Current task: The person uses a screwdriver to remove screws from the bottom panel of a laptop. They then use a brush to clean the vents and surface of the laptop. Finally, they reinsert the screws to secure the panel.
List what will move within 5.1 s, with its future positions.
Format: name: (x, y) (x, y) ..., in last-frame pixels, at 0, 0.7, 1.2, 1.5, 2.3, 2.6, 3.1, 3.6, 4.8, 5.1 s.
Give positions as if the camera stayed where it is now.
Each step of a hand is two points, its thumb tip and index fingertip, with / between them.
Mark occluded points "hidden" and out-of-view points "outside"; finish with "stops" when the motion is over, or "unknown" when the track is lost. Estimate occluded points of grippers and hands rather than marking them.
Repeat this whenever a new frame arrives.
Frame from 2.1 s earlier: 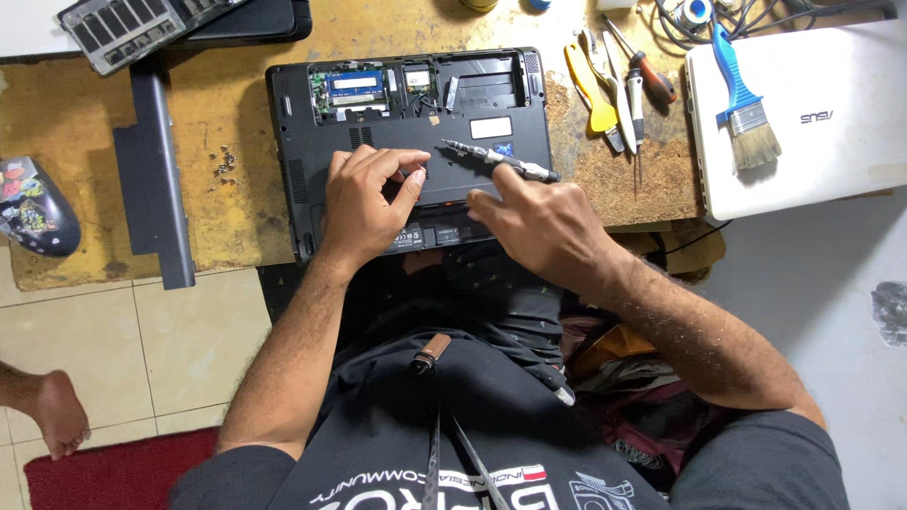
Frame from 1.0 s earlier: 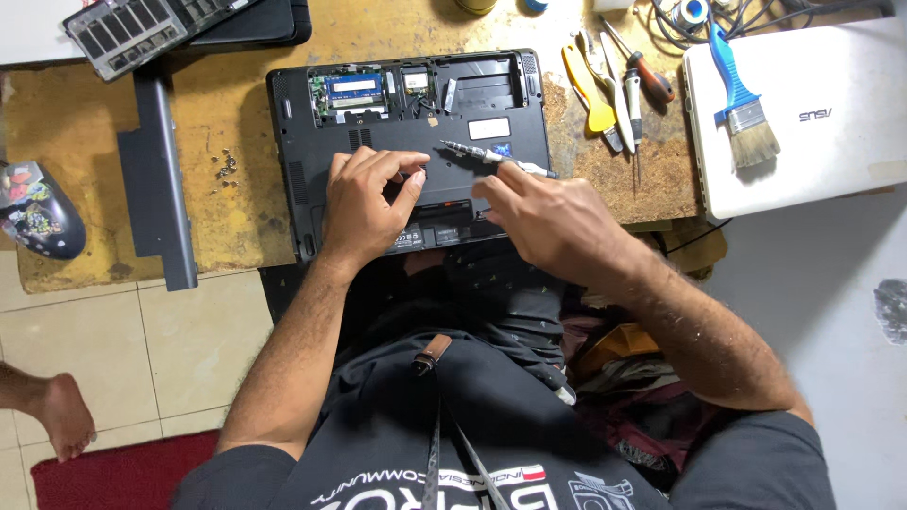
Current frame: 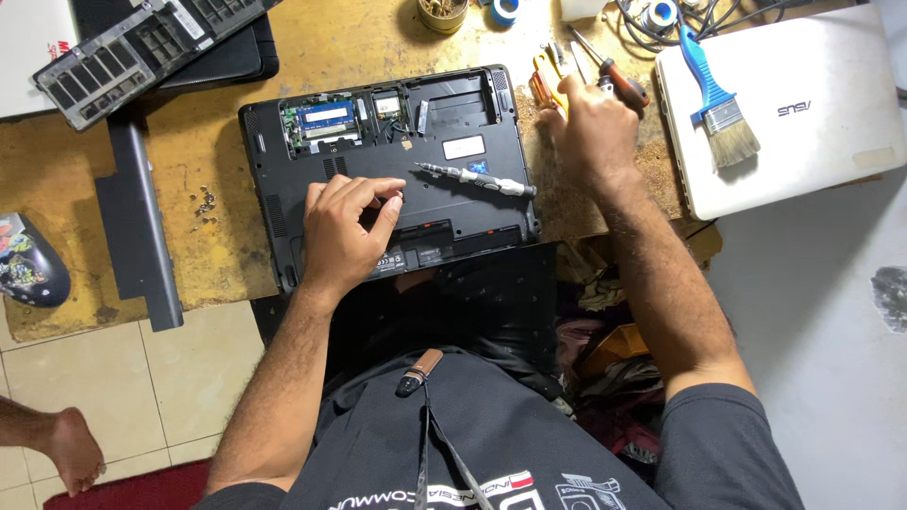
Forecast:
silver and black precision screwdriver: (476, 178) (489, 182) (448, 151) (445, 145) (268, 152) (250, 157) (244, 163) (252, 160) (262, 157) (262, 162)
blue-handled paintbrush: (716, 99) (722, 104) (533, 247) (543, 271) (423, 300) (331, 329) (315, 306) (372, 263) (536, 140) (484, 150)
left hand: (398, 199)/(403, 189) (472, 187)/(466, 171) (425, 172)/(418, 166) (417, 167)/(417, 164) (263, 191)/(270, 179) (251, 197)/(263, 186) (245, 199)/(262, 192) (253, 200)/(266, 192) (256, 193)/(270, 181) (255, 198)/(270, 185)
right hand: (543, 106)/(563, 96) (707, 111)/(728, 100) (555, 254)/(542, 257) (547, 275)/(541, 269) (438, 295)/(433, 296) (374, 324)/(365, 311) (359, 289)/(353, 280) (400, 269)/(398, 263) (537, 143)/(534, 145) (484, 154)/(475, 155)

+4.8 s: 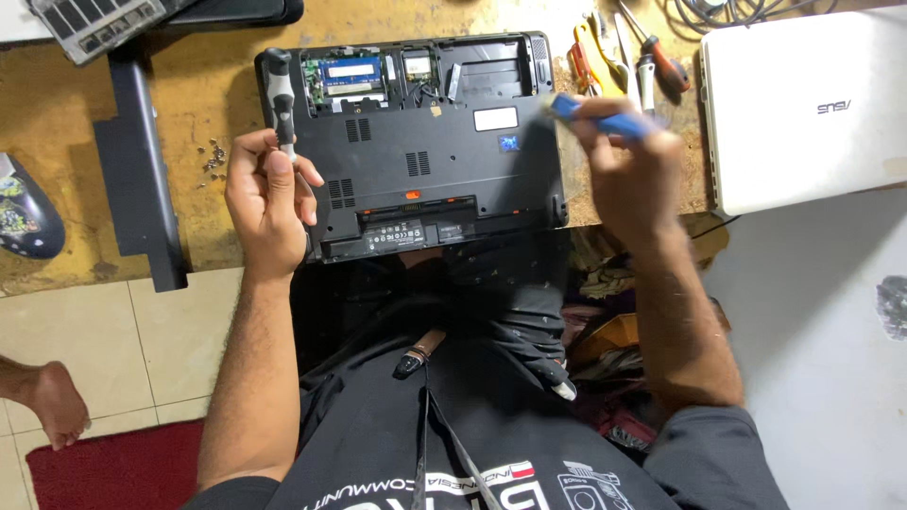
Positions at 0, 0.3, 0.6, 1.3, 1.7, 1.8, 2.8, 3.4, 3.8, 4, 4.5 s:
silver and black precision screwdriver: (283, 113) (284, 118) (280, 118) (273, 115) (240, 122) (240, 123) (243, 124) (326, 146) (442, 182) (512, 142) (518, 149)
blue-handled paintbrush: (592, 118) (542, 124) (516, 17) outside (435, 54) (406, 98) (680, 41) (653, 59) (643, 61) stops
left hand: (274, 153)/(289, 140) (274, 157)/(288, 144) (275, 155)/(282, 152) (268, 154)/(280, 154) (244, 159)/(259, 154) (245, 160)/(259, 154) (250, 160)/(267, 157) (314, 179)/(314, 158) (373, 211)/(371, 194) (182, 177)/(181, 173) (206, 174)/(212, 172)
right hand: (579, 121)/(577, 124) (523, 129)/(515, 129) (508, 16)/(510, 5) outside (426, 60)/(430, 33) (410, 116)/(388, 83) (655, 50)/(673, 40) (590, 49)/(611, 20) (478, 166)/(487, 159) (554, 131)/(560, 124) (548, 139)/(559, 129)

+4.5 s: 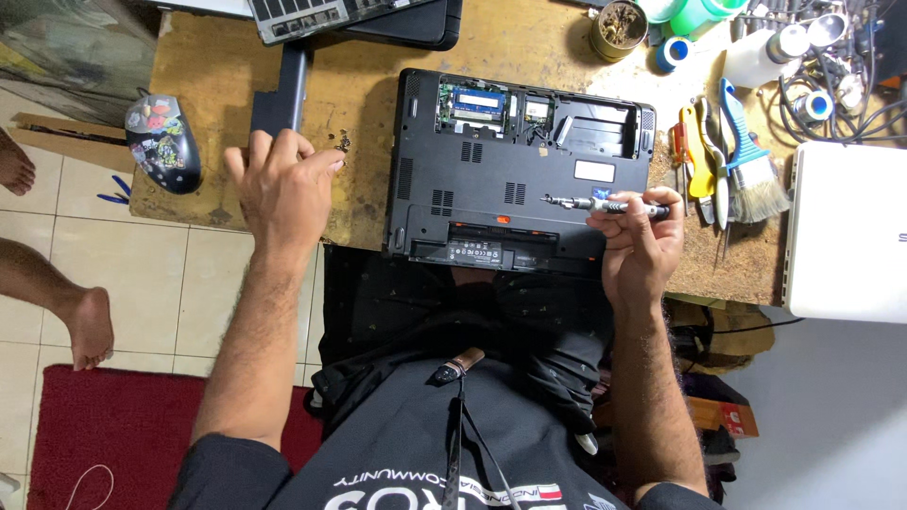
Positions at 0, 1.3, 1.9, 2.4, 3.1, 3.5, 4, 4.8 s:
silver and black precision screwdriver: (609, 205) (439, 223) (384, 237) hidden hidden hidden hidden hidden
left hand: (329, 160)/(337, 160) (388, 239)/(382, 239) (397, 255)/(377, 234) (400, 257)/(375, 234) (347, 176)/(342, 164) (330, 164)/(331, 169) (344, 250)/(348, 262) (380, 254)/(372, 250)
right hand: (642, 203)/(653, 197) (427, 226)/(442, 205) (374, 238)/(373, 227) (365, 232)/(359, 226) (377, 231)/(363, 212) (378, 224)/(353, 211) (363, 232)/(359, 218) (371, 226)/(340, 209)

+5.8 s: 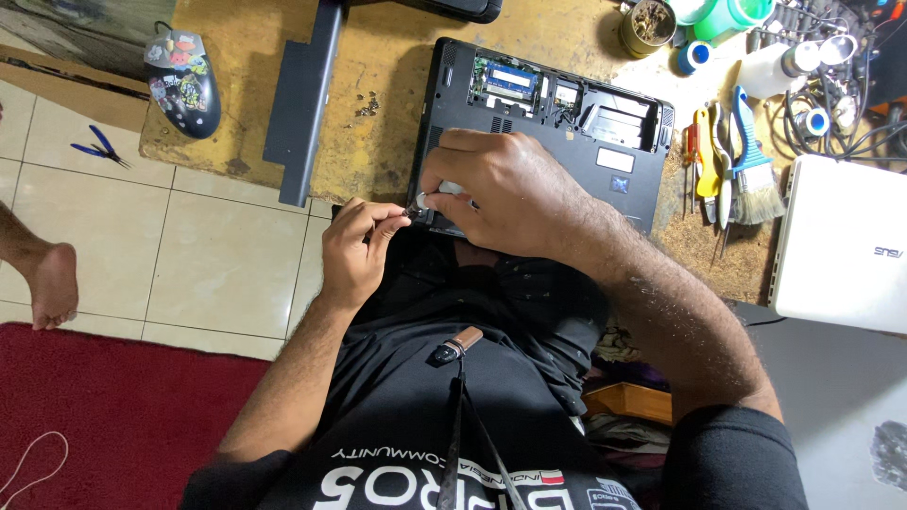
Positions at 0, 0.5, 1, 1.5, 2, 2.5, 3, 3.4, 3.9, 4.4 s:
silver and black precision screwdriver: (437, 194) (418, 211) hidden hidden hidden hidden hidden hidden hidden hidden
left hand: (407, 214)/(402, 210) (409, 218)/(399, 216) (404, 224)/(406, 217) (407, 225)/(402, 213) (400, 223)/(386, 196) (428, 205)/(408, 209) (417, 216)/(407, 220) (403, 235)/(401, 223) (405, 241)/(403, 223) (398, 240)/(402, 222)
right hand: (431, 197)/(433, 195) (417, 209)/(420, 207) (418, 205)/(416, 208) (405, 212)/(417, 200) (406, 212)/(402, 202) (428, 199)/(412, 194) (408, 202)/(412, 195) (412, 201)/(399, 196) (401, 207)/(396, 191) (399, 211)/(402, 201)

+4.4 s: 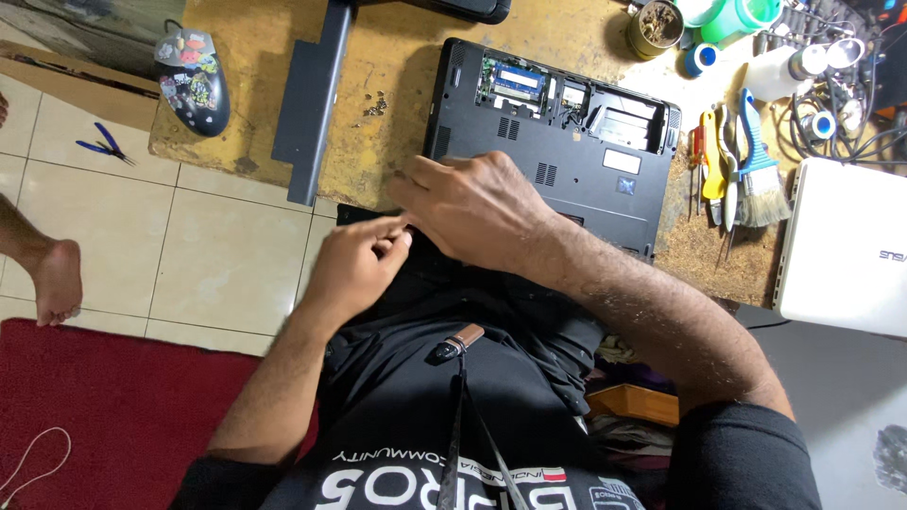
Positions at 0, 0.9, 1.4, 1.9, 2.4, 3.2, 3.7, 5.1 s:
silver and black precision screwdriver: hidden hidden hidden hidden (599, 185) (761, 284) (723, 263) (692, 258)
tiny screw: hidden hidden hidden hidden (513, 201) (687, 266) hidden hidden
left hand: (405, 241)/(409, 222) (357, 82)/(367, 93) (409, 176)/(398, 175) (406, 165)/(413, 175) (517, 207)/(512, 199) (663, 268)/(663, 260) (643, 274)/(653, 257) (638, 268)/(650, 245)
right hand: (407, 211)/(410, 201) (419, 197)/(409, 194) (423, 195)/(398, 197) (406, 217)/(390, 189) (584, 183)/(613, 162) (751, 279)/(786, 291) (717, 258)/(728, 257) (698, 254)/(702, 233)

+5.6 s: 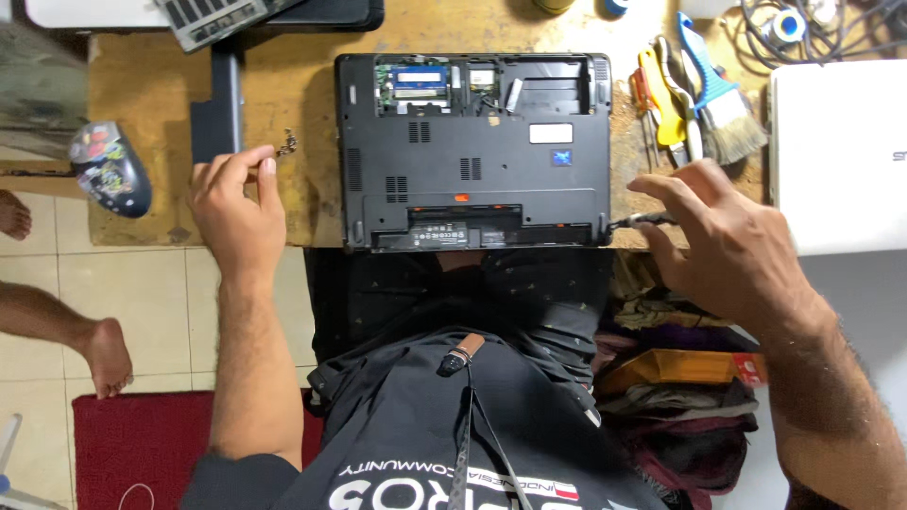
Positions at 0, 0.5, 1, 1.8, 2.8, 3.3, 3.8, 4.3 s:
silver and black precision screwdriver: (646, 220) (644, 217) (649, 217) (723, 238) (687, 233) (651, 228) (654, 231) hidden
left hand: (263, 161)/(272, 151) (284, 128)/(287, 129) (282, 118)/(282, 122) (608, 234)/(610, 223) (603, 260)/(641, 222) (600, 256)/(636, 215) (628, 253)/(644, 214) (635, 248)/(629, 221)
right hand: (640, 230)/(637, 180) (637, 220)/(632, 178) (643, 220)/(640, 187) (712, 240)/(769, 234) (669, 232)/(699, 231) (659, 227)/(661, 239) (635, 236)/(670, 233) (672, 238)/(631, 212)

